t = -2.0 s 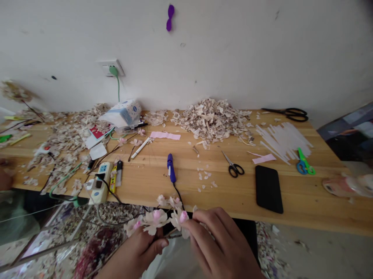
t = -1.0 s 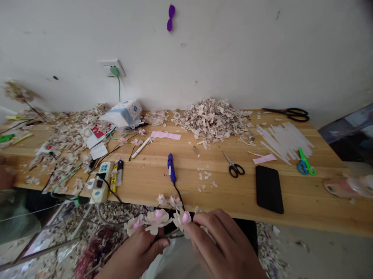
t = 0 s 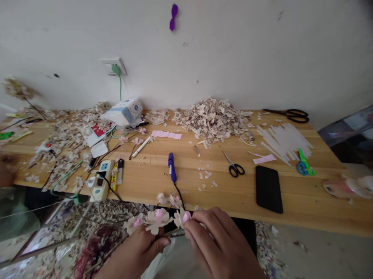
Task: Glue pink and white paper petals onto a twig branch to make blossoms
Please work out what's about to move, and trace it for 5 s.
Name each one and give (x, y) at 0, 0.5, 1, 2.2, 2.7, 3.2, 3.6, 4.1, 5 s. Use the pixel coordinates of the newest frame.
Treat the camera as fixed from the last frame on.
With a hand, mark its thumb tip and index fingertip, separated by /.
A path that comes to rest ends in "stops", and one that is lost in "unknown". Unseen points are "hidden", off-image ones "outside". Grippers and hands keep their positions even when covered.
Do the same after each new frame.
twig branch with pink and white blossoms: (158, 219) (158, 219) (159, 218) (151, 234) (144, 240) (118, 246) (88, 255) (105, 242) (115, 232)
blue hot glue gun: (172, 167) (172, 167) (172, 167) (172, 167) (172, 167) (172, 167) (173, 168) (180, 173) (180, 173)
left hand: (168, 238)/(162, 248) (168, 238)/(163, 248) (169, 237)/(162, 249) (165, 244)/(165, 250) (163, 245)/(166, 253) (148, 238)/(151, 216) (130, 235)/(135, 206) (126, 227)/(128, 203) (139, 224)/(136, 198)
right hand: (194, 229)/(184, 222) (196, 230)/(186, 224) (195, 225)/(188, 224) (199, 244)/(194, 242) (216, 208)/(213, 206) (176, 184)/(180, 170) (175, 178)/(178, 171) (193, 182)/(192, 176) (207, 179)/(204, 179)

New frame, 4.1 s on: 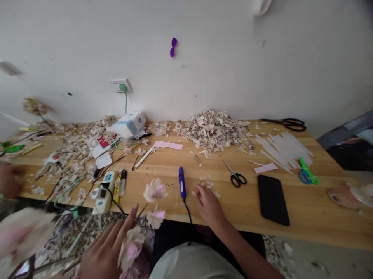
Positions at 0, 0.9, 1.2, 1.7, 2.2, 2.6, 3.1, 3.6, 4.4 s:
twig branch with pink and white blossoms: (111, 252) (121, 242) (121, 240) (132, 245) (146, 261) (149, 270) (153, 265) (155, 263) (111, 231)
small white petal: hidden hidden (208, 188) (225, 203) hidden hidden hidden hidden hidden
left hand: (131, 238)/(134, 213) (143, 234)/(141, 207) (145, 233)/(144, 206) (155, 241)/(165, 217) (161, 264)/(171, 236) (163, 257)/(171, 238) (166, 252)/(174, 236) (166, 247)/(173, 235) (124, 230)/(135, 215)
right hand: (196, 192)/(195, 186) (210, 189)/(207, 189) (209, 190)/(210, 192) (223, 204)/(222, 199) (214, 267)/(209, 275) outside (200, 273)/outside (204, 269)/outside (220, 185)/(218, 184)

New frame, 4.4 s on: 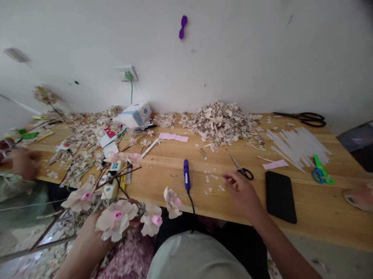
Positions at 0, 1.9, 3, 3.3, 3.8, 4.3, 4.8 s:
twig branch with pink and white blossoms: (117, 215) (132, 213) (155, 235) (161, 237) (164, 239) (167, 237) (167, 236)
left hand: (129, 215)/(139, 202) (140, 213)/(148, 206) unknown
right hand: (225, 178)/(223, 177) (233, 188)/(230, 187) (222, 252)/(216, 254) (218, 261)/(206, 269) (211, 247)/(210, 270) (212, 245)/(209, 266) (218, 251)/(214, 267)

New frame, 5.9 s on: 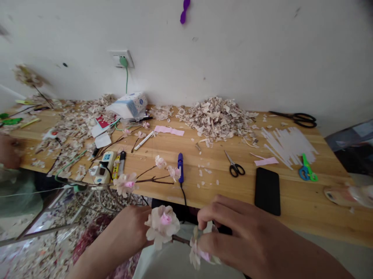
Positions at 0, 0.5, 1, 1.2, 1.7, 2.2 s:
twig branch with pink and white blossoms: (161, 223) (161, 223) (153, 217) (153, 217) (131, 202) (107, 209)
left hand: (162, 219)/(155, 234) (162, 218)/(154, 234) (165, 234)/(159, 233) (164, 239)/(157, 234) (144, 216)/(144, 216) (113, 214)/(130, 208)
right hand: (208, 244)/(208, 253) (205, 242)/(204, 252) (213, 231)/(199, 234) (210, 226)/(193, 240) (230, 182)/(224, 177) (180, 180)/(182, 171)

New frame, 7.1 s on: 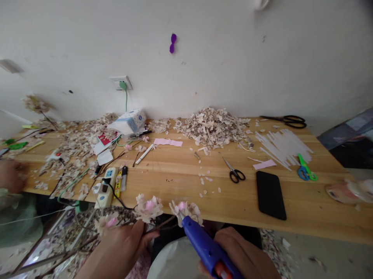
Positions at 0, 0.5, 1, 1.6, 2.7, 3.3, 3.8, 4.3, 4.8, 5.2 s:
twig branch with pink and white blossoms: (147, 214) (148, 213) (109, 199) (117, 192) (138, 201) (152, 214) (156, 214) (160, 210) (168, 213) (169, 214)
blue hot glue gun: hidden hidden (209, 187) (177, 176) stops
small white petal: hidden hidden hidden hidden (213, 183) (201, 213) (206, 216) (210, 216) (209, 218) hidden
left hand: (151, 231)/(138, 246) (152, 229)/(140, 244) (113, 220)/(104, 226) (113, 218)/(109, 226) (145, 218)/(137, 232) (167, 225)/(160, 228) (170, 226)/(167, 222) (176, 223)/(168, 230) (180, 227)/(177, 230) (181, 228)/(178, 229)

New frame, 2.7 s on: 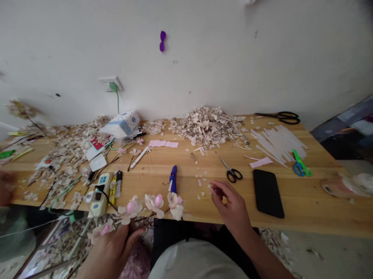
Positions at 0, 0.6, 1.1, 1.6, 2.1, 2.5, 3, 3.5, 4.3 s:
twig branch with pink and white blossoms: (132, 211) (147, 224) (150, 225) (154, 220) (161, 224) (163, 226) stops
small white petal: (210, 187) (197, 224) (202, 227) (206, 227) (205, 229) hidden hidden hidden hidden
left hand: (139, 229)/(132, 244) (162, 237)/(156, 239) (164, 239)/(162, 232) (171, 234)/(164, 241) (175, 238)/(173, 239) (176, 239)/(174, 239) (176, 240)/(173, 236) (176, 239)/(173, 239) (175, 241)/(175, 242)
right hand: (213, 189)/(209, 184) (204, 230)/(198, 220) (214, 240)/(205, 236) (216, 237)/(210, 223) (231, 258)/(207, 239) (220, 257)/(204, 241) (221, 257)/(204, 241) (219, 253)/(206, 239) (223, 259)/(207, 240)

